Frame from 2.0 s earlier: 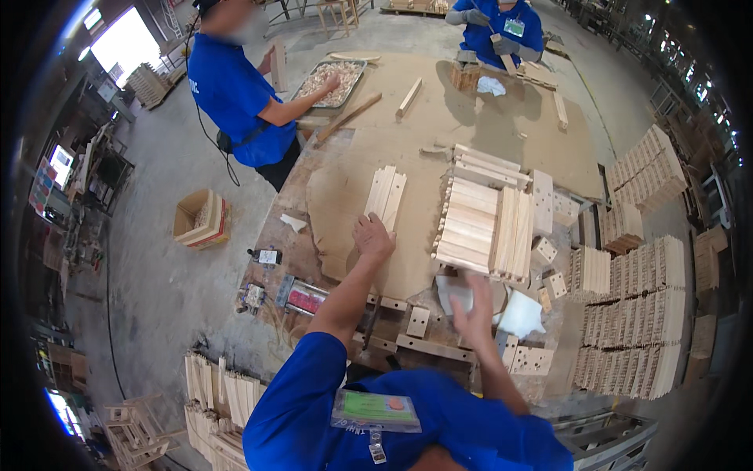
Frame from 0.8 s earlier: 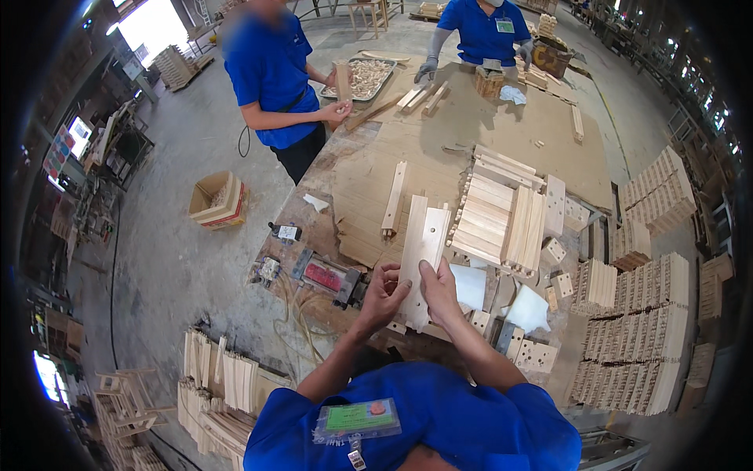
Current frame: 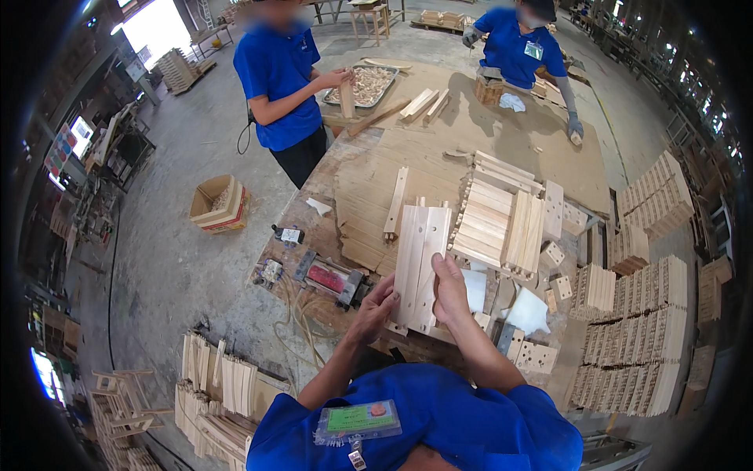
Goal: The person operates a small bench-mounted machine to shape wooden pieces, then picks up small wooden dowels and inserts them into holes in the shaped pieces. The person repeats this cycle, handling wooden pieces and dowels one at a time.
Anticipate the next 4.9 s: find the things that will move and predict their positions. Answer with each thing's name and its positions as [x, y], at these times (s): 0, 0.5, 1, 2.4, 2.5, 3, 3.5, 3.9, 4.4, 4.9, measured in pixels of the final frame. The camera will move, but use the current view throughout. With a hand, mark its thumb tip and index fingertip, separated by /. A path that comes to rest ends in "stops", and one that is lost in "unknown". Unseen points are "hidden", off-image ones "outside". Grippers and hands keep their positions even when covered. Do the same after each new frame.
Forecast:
bundle of wooden pieces with dowelled ends: [420, 266] [403, 277] [404, 279] [416, 272] [416, 274] [414, 271] [435, 306] [436, 317] [436, 319] [440, 322]
left hand: [399, 293]/[401, 271] [395, 269]/[399, 259] [405, 270]/[412, 264] [420, 265]/[421, 256] [421, 267]/[421, 258] [425, 271]/[421, 264] [352, 290]/[353, 284] [264, 290]/[267, 288] [257, 273]/[251, 277] [262, 269]/[257, 275]
right hand: [436, 255]/[426, 246] [409, 281]/[412, 262] [411, 291]/[414, 267] [427, 286]/[434, 260] [428, 288]/[433, 263] [427, 307]/[435, 267] [454, 327]/[446, 298] [448, 332]/[449, 311] stops

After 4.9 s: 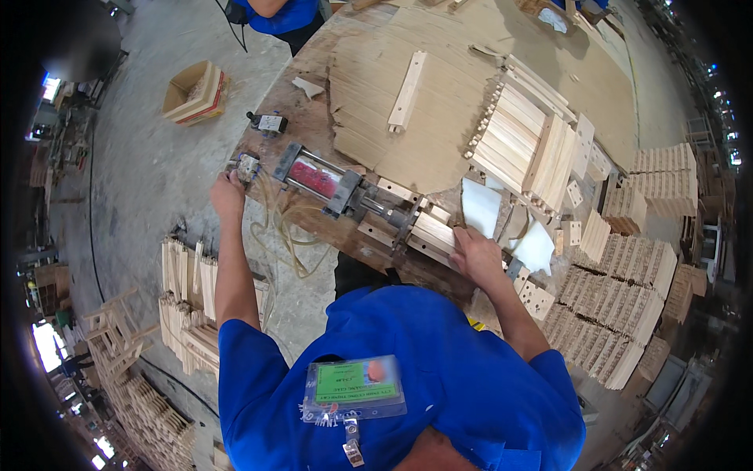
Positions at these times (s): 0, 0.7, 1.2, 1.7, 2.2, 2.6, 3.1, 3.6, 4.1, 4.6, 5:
bundle of wooden pieces with dowelled ends: [445, 243] [458, 248] [461, 248] [501, 200] [584, 139] [577, 138] [575, 133] [599, 133] [560, 132] [543, 145] [539, 151]
right hand: [455, 257]/[459, 236] [452, 253]/[453, 237] [450, 254]/[452, 239] [490, 196]/[491, 192] [587, 119]/[558, 115] [578, 118]/[559, 116] [575, 115]/[561, 111] [551, 144]/[592, 124] [548, 119]/[558, 130] [527, 133]/[545, 139] [526, 141]/[544, 140]

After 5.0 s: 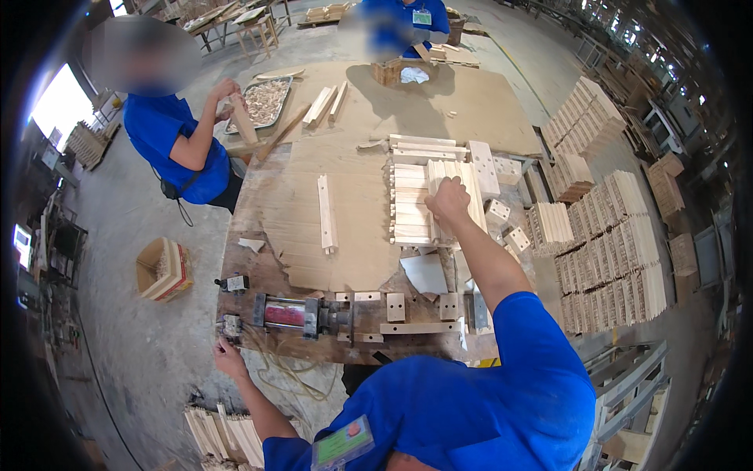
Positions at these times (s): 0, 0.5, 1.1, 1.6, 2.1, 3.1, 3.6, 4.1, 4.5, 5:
bundle of wooden pieces with dowelled ends: [440, 203] [436, 201] [429, 237] hidden hidden hidden hidden hidden hidden hidden
left hand: [214, 325]/[223, 333] [231, 352]/[225, 354] [358, 432]/[356, 436] outside outside [230, 449]/[246, 440] [236, 452]/[256, 447] [236, 459]/[256, 452] [238, 456]/[258, 450] [245, 462]/[258, 453]
right hand: [431, 199]/[446, 189] [427, 195]/[440, 181] [342, 272]/[338, 264] [242, 411]/[242, 402] [232, 449]/[228, 447] [222, 382]/[221, 376] [225, 385]/[234, 379] [230, 397]/[238, 390] [231, 400]/[237, 395] [229, 389]/[232, 386]

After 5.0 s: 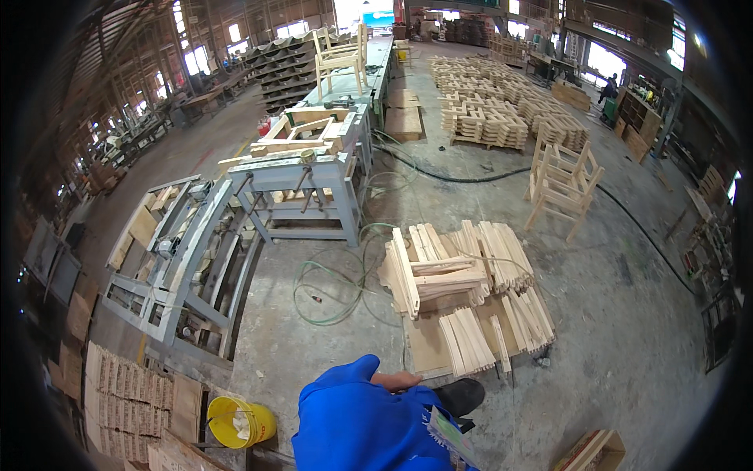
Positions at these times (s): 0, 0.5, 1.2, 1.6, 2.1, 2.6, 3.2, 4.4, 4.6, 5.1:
left hand: [431, 376]/[418, 387] [446, 399]/[434, 394] [513, 380]/[502, 376] [554, 362]/[542, 364] [554, 373]/[545, 364] [583, 393]/[572, 388] [596, 449]/[590, 442] outside outside unknown
right hand: [458, 444]/[458, 443] [452, 466]/[455, 465] [482, 466]/[483, 465] [543, 449]/[543, 448] [516, 457]/[512, 456] [522, 470]/[517, 469] outside outside unknown

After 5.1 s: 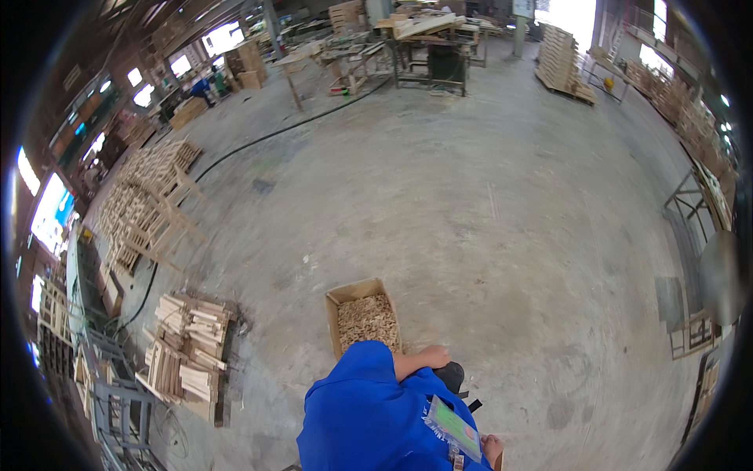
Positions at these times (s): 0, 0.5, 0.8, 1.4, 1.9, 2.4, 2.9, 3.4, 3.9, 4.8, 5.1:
left hand: [454, 360]/[449, 359] [492, 354]/[486, 346] [581, 334]/[578, 321] [585, 400]/[588, 383] [609, 453]/[611, 443] outside unknown
right hand: [488, 432]/[482, 432] [478, 436]/[472, 439] [526, 430]/[523, 430] [518, 449]/[515, 445] outside outside outside outside outside unknown

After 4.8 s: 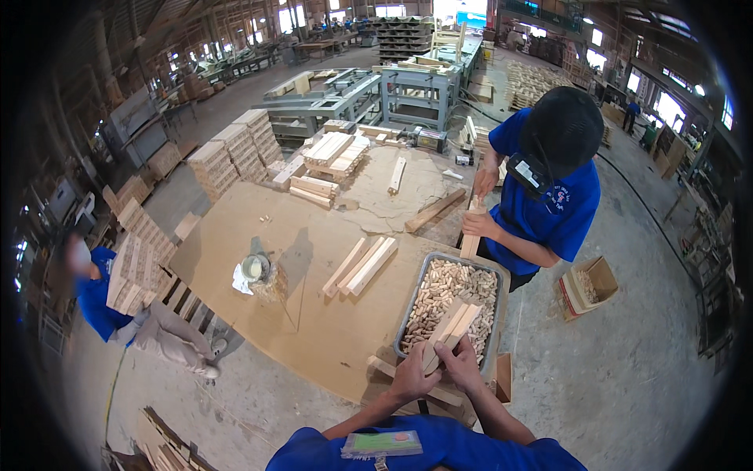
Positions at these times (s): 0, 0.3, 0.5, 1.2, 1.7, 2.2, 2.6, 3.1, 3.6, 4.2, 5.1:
pair of wooden pieces with drilled ends: [449, 332] [447, 351] [442, 350] [449, 350] [442, 341] [437, 348] [398, 356] [413, 377] [425, 385] [423, 396] [415, 383]
small wooden dowels: hidden hidden hidden hidden hidden hidden [469, 340] [463, 342] [439, 370] [436, 382] [423, 374]
left hand: [441, 370]/[428, 340] [436, 356]/[440, 336] [441, 348]/[448, 326] [447, 344]/[447, 321] [445, 342]/[443, 316] [449, 355]/[443, 333] [415, 366]/[406, 347] [420, 387]/[414, 367] [431, 397]/[423, 380] [429, 408]/[421, 388] [423, 395]/[411, 378]
right hand: [438, 344]/[443, 331] [442, 355]/[450, 335] [433, 361]/[444, 339] [441, 365]/[448, 347] [442, 363]/[454, 339] [434, 364]/[446, 342] [466, 343]/[470, 331] [460, 342]/[459, 338] [445, 371]/[444, 365] [439, 383]/[442, 380] [456, 328]/[455, 324]

